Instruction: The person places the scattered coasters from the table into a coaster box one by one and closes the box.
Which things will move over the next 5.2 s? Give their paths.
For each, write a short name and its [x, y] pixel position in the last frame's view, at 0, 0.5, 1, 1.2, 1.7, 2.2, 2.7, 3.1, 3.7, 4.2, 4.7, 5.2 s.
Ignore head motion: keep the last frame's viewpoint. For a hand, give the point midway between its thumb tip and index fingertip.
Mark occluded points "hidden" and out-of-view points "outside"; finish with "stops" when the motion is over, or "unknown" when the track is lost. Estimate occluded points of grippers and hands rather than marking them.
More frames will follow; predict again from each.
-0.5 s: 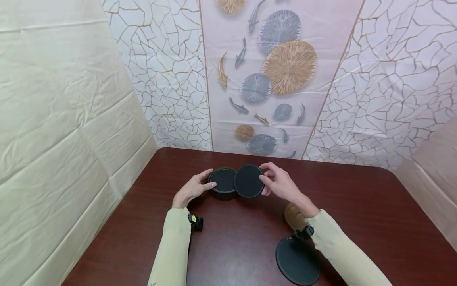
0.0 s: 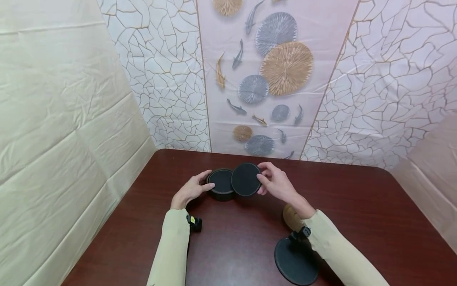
round black coaster: [246, 180] [236, 177] [232, 178] [229, 178] [225, 178] stops
right hand: [260, 171] [249, 171] [246, 171] [244, 172] [240, 174] [243, 174] [250, 179] [267, 192] [288, 215] [304, 230] [307, 240] [306, 248]

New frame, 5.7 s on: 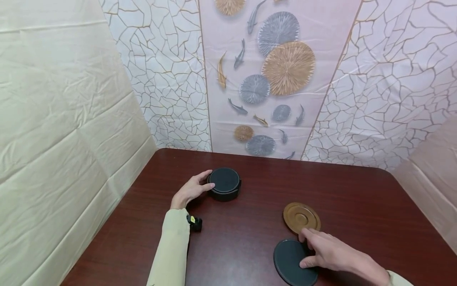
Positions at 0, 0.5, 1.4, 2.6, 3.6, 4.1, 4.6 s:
round black coaster: [296, 262] [295, 263] [288, 243] [267, 191] [259, 172] [254, 168] [251, 167]
right hand: [302, 252] [301, 251] [297, 229] [280, 185] [272, 168] [267, 165] [264, 164]

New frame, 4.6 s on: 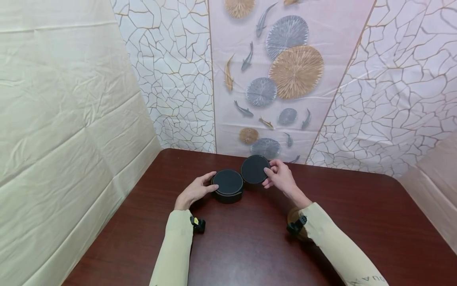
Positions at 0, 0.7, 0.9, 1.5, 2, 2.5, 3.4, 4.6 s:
round black coaster: [256, 169] [251, 169] [248, 170] [236, 174] [229, 179] stops
right hand: [269, 167] [265, 166] [261, 166] [250, 170] [244, 176] [244, 180] [247, 182] [286, 197]

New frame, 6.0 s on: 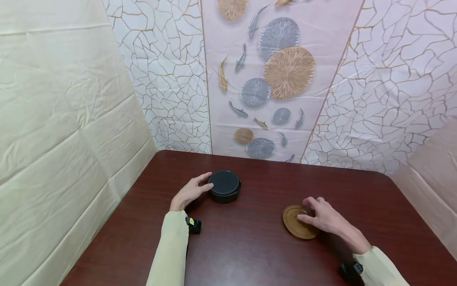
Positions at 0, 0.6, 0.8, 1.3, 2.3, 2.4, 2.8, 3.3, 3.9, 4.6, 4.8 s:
round brown wooden coaster: [301, 222] [301, 222] [302, 222] [300, 217] [297, 220] [297, 220] [294, 217] [283, 206] [267, 193] [247, 180] [243, 177]
right hand: [303, 210] [307, 213] [308, 213] [307, 209] [301, 206] [301, 206] [295, 204] [286, 194] [273, 180] [259, 171] [255, 170]

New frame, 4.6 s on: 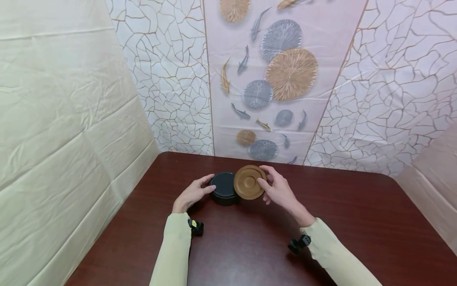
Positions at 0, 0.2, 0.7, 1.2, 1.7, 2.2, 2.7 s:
round brown wooden coaster: [250, 182] [246, 180] [237, 178] [230, 178] [229, 181] stops
right hand: [262, 173] [258, 171] [249, 170] [243, 172] [242, 178] stops

